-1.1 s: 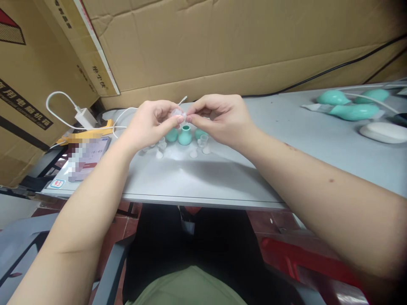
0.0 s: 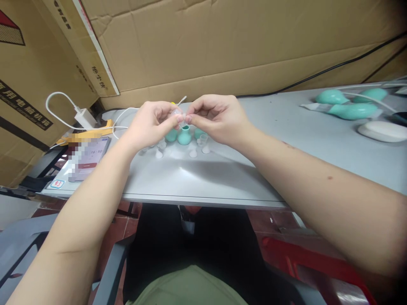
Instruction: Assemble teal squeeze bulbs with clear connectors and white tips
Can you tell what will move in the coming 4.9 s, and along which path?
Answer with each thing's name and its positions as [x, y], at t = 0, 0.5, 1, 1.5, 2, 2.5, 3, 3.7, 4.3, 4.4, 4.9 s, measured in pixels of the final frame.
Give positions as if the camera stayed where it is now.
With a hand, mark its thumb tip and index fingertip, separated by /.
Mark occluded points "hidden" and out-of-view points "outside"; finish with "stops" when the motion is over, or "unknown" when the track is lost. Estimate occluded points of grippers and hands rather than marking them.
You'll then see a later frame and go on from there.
clear plastic connector: [180, 114] [179, 112] [181, 121] [183, 124] [184, 124] [182, 120] stops
left hand: [188, 116]/[178, 125] [187, 111]/[179, 117] [188, 123]/[180, 128] [190, 131]/[181, 135] [190, 127]/[181, 133] [192, 121]/[182, 127] [197, 117]/[179, 127] [189, 117]/[178, 127] [188, 119]/[178, 127] [189, 120]/[178, 127] [184, 122]/[176, 129]
right hand: [174, 118]/[187, 119] [180, 113]/[180, 114] [182, 121]/[187, 122] [186, 125]/[192, 128] [185, 121]/[194, 121] [186, 118]/[186, 122] [188, 114]/[190, 119] [188, 112]/[192, 116] [185, 117]/[179, 122] [186, 117]/[182, 123] [185, 119]/[186, 123]

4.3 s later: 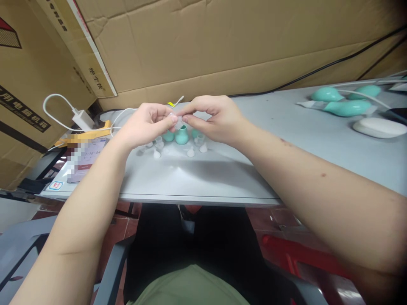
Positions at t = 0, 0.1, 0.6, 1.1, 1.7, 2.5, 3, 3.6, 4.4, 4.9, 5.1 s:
clear plastic connector: [177, 119] [178, 121] [177, 121] [176, 122] [170, 123] [176, 146] stops
white cone tip: [190, 152] [190, 152] [190, 152] [190, 152] [190, 152] [190, 152] [190, 152] [187, 127] [178, 123] stops
left hand: [184, 119]/[175, 127] [185, 120]/[175, 127] [180, 122]/[173, 129] [179, 122]/[173, 129] [170, 129]/[169, 131] [167, 149]/[170, 146] [167, 150]/[171, 148] [176, 134]/[189, 120] [179, 126]/[176, 123] [178, 127]/[169, 128] [175, 126]/[166, 128]
right hand: [182, 118]/[176, 122] [183, 117]/[179, 123] [182, 119]/[183, 123] [183, 119]/[185, 122] [187, 118]/[186, 121] [184, 142]/[185, 148] [190, 147]/[190, 151] [177, 124]/[192, 128] [172, 127]/[183, 120] [176, 127]/[184, 120] [177, 126]/[183, 122]

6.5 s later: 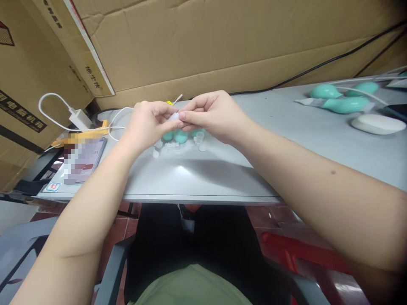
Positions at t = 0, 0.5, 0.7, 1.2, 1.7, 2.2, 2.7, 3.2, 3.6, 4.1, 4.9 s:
white cone tip: [176, 117] [178, 114] [179, 115] [180, 118] [180, 149] [179, 150] stops
white cone tip: [202, 147] [202, 147] [202, 147] [202, 147] [202, 147] [202, 147] [202, 147] [192, 132] [181, 116] [184, 110] [182, 105]
left hand: [183, 123]/[180, 120] [178, 122]/[185, 116] [176, 121]/[185, 117] [178, 122]/[181, 123] [173, 150]/[176, 151] [175, 151]/[177, 151] [180, 142]/[180, 143] [193, 138]/[187, 137] [177, 114]/[177, 118] [190, 106]/[178, 108] [189, 102]/[171, 109]
right hand: [166, 118]/[181, 116] [172, 116]/[182, 113] [176, 118]/[184, 113] [183, 121]/[187, 119] [194, 144]/[191, 152] [191, 144]/[190, 155] [205, 143]/[203, 147] [183, 131]/[189, 125] [174, 123]/[181, 110] [171, 117]/[184, 109] [174, 101]/[183, 106]

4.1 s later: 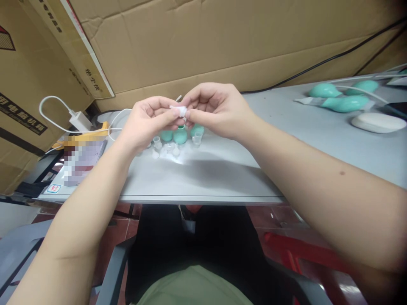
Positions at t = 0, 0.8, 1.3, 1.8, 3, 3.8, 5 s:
white cone tip: [182, 111] [179, 106] [180, 106] [180, 105] [193, 151] [190, 152] [190, 152]
clear plastic connector: [196, 140] [196, 140] [196, 140] [196, 140] hidden [197, 140] [180, 120]
left hand: [188, 107]/[176, 109] [187, 103]/[170, 110] [186, 101]/[169, 109] [189, 99]/[171, 109] [189, 149]/[191, 149] [184, 134]/[186, 136] [180, 127]/[182, 122]
right hand: [169, 118]/[181, 110] [172, 103]/[181, 107] [170, 103]/[185, 106] [172, 106]/[183, 106] [212, 147]/[210, 154] [205, 142]/[200, 142] [187, 124]/[190, 125]

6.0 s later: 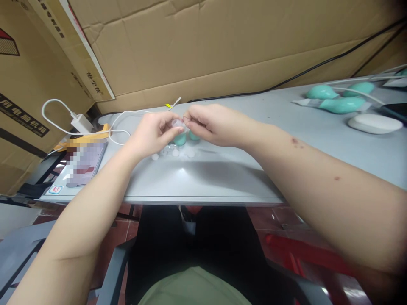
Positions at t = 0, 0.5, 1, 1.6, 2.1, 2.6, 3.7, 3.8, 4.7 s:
left hand: [181, 131]/[181, 129] [182, 133]/[180, 135] [184, 133]/[181, 133] [185, 132]/[179, 132] [187, 133]/[180, 134] [188, 136]/[180, 137] [193, 139]/[182, 139] [194, 138]/[180, 138] [184, 139]/[184, 137]
right hand: [184, 127]/[192, 128] [185, 130]/[193, 130] [187, 127]/[188, 131] [185, 127]/[189, 130] [185, 129]/[192, 131] [183, 133]/[189, 132] [184, 138]/[191, 134] [180, 137]/[190, 131] [195, 135]/[204, 132]

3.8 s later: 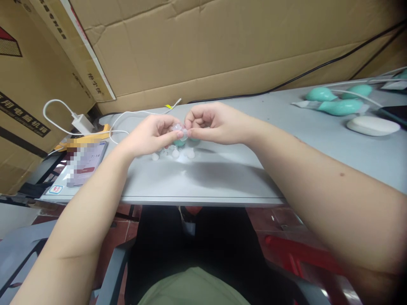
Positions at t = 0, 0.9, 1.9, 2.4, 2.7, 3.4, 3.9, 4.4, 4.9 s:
clear plastic connector: [180, 130] [179, 132] [181, 123] [194, 141] stops
left hand: [194, 139]/[181, 139] [185, 140]/[184, 138] [188, 129]/[188, 123] [173, 109]/[170, 106] [149, 89]/[145, 95] [143, 96]/[140, 99] [145, 104]/[145, 102] [146, 107]/[147, 103] [147, 108]/[151, 104]
right hand: [180, 138]/[190, 132] [195, 136]/[204, 133] [174, 130]/[186, 125] [199, 145]/[196, 141] [195, 111]/[211, 112] [194, 116]/[201, 115] [195, 120]/[198, 119] [194, 122]/[196, 121] [194, 121]/[196, 122]

